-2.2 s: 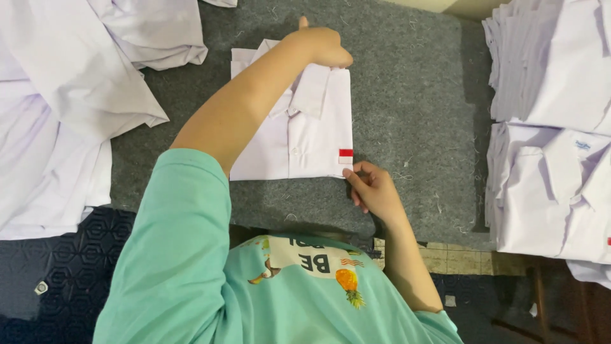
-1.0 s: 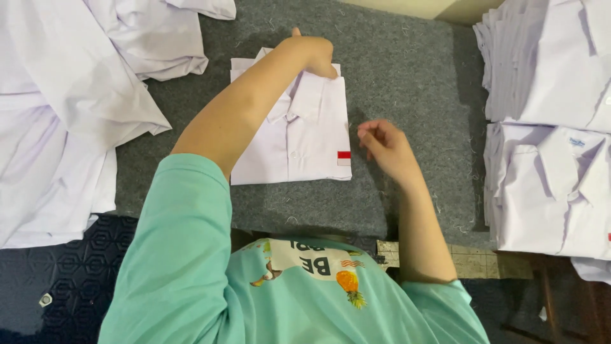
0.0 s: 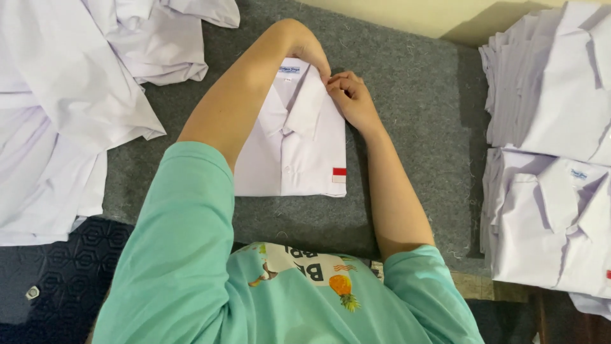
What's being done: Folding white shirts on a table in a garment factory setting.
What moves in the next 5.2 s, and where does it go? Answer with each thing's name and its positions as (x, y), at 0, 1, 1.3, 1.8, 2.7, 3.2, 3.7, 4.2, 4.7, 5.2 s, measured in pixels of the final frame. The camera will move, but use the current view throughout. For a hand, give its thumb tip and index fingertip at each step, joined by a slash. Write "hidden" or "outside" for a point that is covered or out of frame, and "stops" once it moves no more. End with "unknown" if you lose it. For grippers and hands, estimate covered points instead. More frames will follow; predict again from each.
left hand: (326, 84)/(316, 86) (336, 98)/(330, 92) (334, 97)/(335, 95) (345, 87)/(344, 86) (236, 89)/(230, 87) (238, 88)/(231, 86) (235, 88)/(230, 88) (247, 137)/(226, 116) (299, 178)/(295, 146) (338, 192)/(342, 165)
right hand: (331, 87)/(327, 96) (341, 95)/(342, 103) (337, 102)/(339, 102) (340, 100)/(341, 102) (345, 95)/(346, 96) (344, 90)/(345, 78) (339, 92)/(340, 81) (336, 115)/(338, 99) (305, 160)/(302, 134) (351, 189)/(351, 189)

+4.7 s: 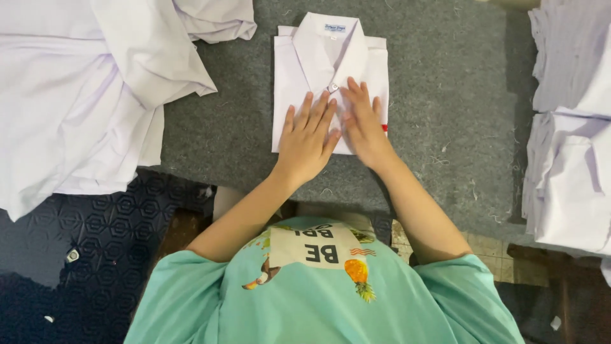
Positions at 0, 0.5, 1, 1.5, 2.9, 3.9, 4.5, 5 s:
left hand: (339, 132)/(336, 100) (376, 148)/(382, 120) (370, 150)/(377, 126) (336, 146)/(330, 107) (321, 138)/(316, 107) (330, 93)/(306, 61) (318, 75)/(294, 50) (294, 69)/(268, 49)
right hand: (349, 111)/(346, 85) (388, 147)/(387, 147) (388, 144)/(393, 145) (339, 147)/(351, 115) (339, 137)/(349, 108) (349, 90)/(354, 65) (371, 77)/(378, 55) (385, 73)/(395, 62)

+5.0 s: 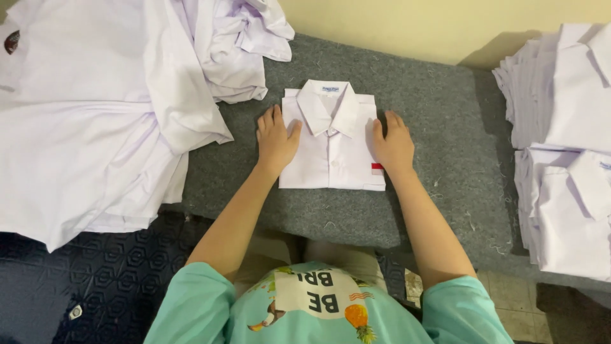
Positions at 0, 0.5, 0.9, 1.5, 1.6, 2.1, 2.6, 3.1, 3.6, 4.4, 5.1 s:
folded white collared shirt: (330, 139) (332, 137) (346, 145) (591, 198) outside (609, 217) (571, 216) (601, 214) (595, 215) hidden hidden
left hand: (299, 123)/(278, 109) (297, 129)/(283, 127) (311, 121)/(303, 122) (538, 168)/(527, 164) (579, 178)/(566, 174) (580, 174)/(559, 171) (544, 157)/(533, 159) (591, 212)/(602, 172) (528, 242)/(549, 208) (236, 141)/(210, 100) (116, 104)/(108, 80)
right hand: (376, 123)/(385, 115) (363, 135)/(378, 138) (385, 140)/(389, 138) outside outside outside outside outside (602, 163)/outside (235, 141)/(235, 106) (166, 83)/(154, 63)

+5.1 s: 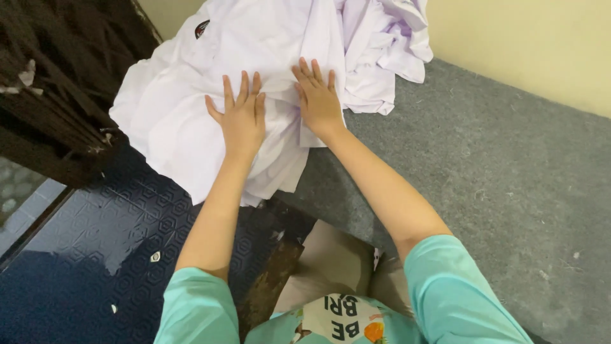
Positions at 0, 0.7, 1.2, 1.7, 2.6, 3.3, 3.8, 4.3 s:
white shirt with pocket badge: (286, 57) (471, 186) (474, 173) (519, 176) (519, 181) (491, 127) (476, 146) (401, 24)
left hand: (261, 97)/(259, 75) (428, 151)/(428, 125) (388, 97)/(362, 103) (345, 52)/(346, 60) (374, 119)/(363, 68) (372, 61)/(368, 64) (366, 90)/(353, 96) (336, 23)/(335, 17)
right hand: (299, 86)/(294, 67) (574, 152)/(574, 140) (458, 284)/(443, 256) outside (509, 264)/(531, 224) (602, 178)/outside (477, 143)/(466, 127) (390, 12)/outside

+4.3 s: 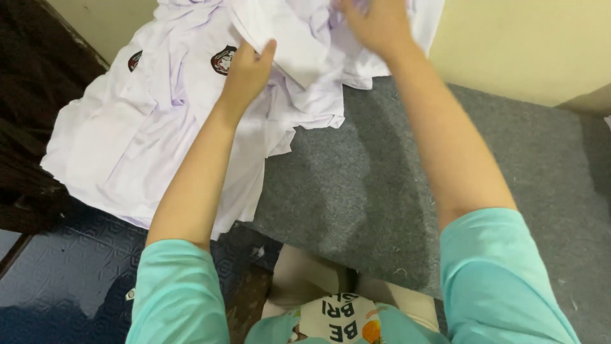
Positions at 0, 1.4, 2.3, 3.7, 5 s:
white shirt with pocket badge: (334, 38) (419, 54) (464, 127) (432, 191) (430, 184)
left hand: (271, 43)/(271, 35) (249, 6)/outside (311, 68)/(311, 65) (350, 52)/(341, 46) (285, 193)/(273, 206)
right hand: (325, 25)/(339, 12) outside/(602, 35) outside outside (597, 275)/(599, 289)

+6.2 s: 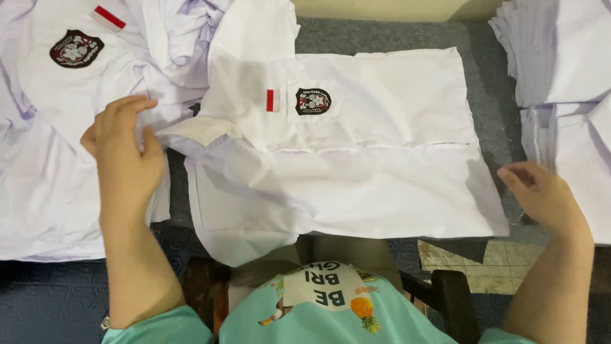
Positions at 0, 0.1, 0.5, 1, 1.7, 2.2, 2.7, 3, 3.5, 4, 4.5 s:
white shirt with pocket badge: (334, 148) (334, 148) (334, 145) (330, 135) (331, 138) (334, 137) (332, 133) (324, 136) (320, 141) stops
left hand: (149, 137)/(161, 106) (205, 101)/(198, 80) (240, 47)/(202, 41) (211, 24)/(208, 29) (213, 36)/(206, 44) (217, 66)/(205, 56) (187, 177)/(179, 204) (189, 194)/(180, 216) (185, 191)/(179, 192) (182, 164)/(179, 164) (317, 188)/(317, 165)
right hand: (500, 172)/(505, 171) (490, 136)/(492, 137) (447, 56)/(461, 63) (463, 33)/(465, 40) (448, 43)/(455, 46) (457, 48)/(470, 44) (473, 175)/(484, 189) (476, 198)/(487, 217) (481, 204)/(488, 212) (467, 190)/(473, 199) (335, 183)/(334, 155)

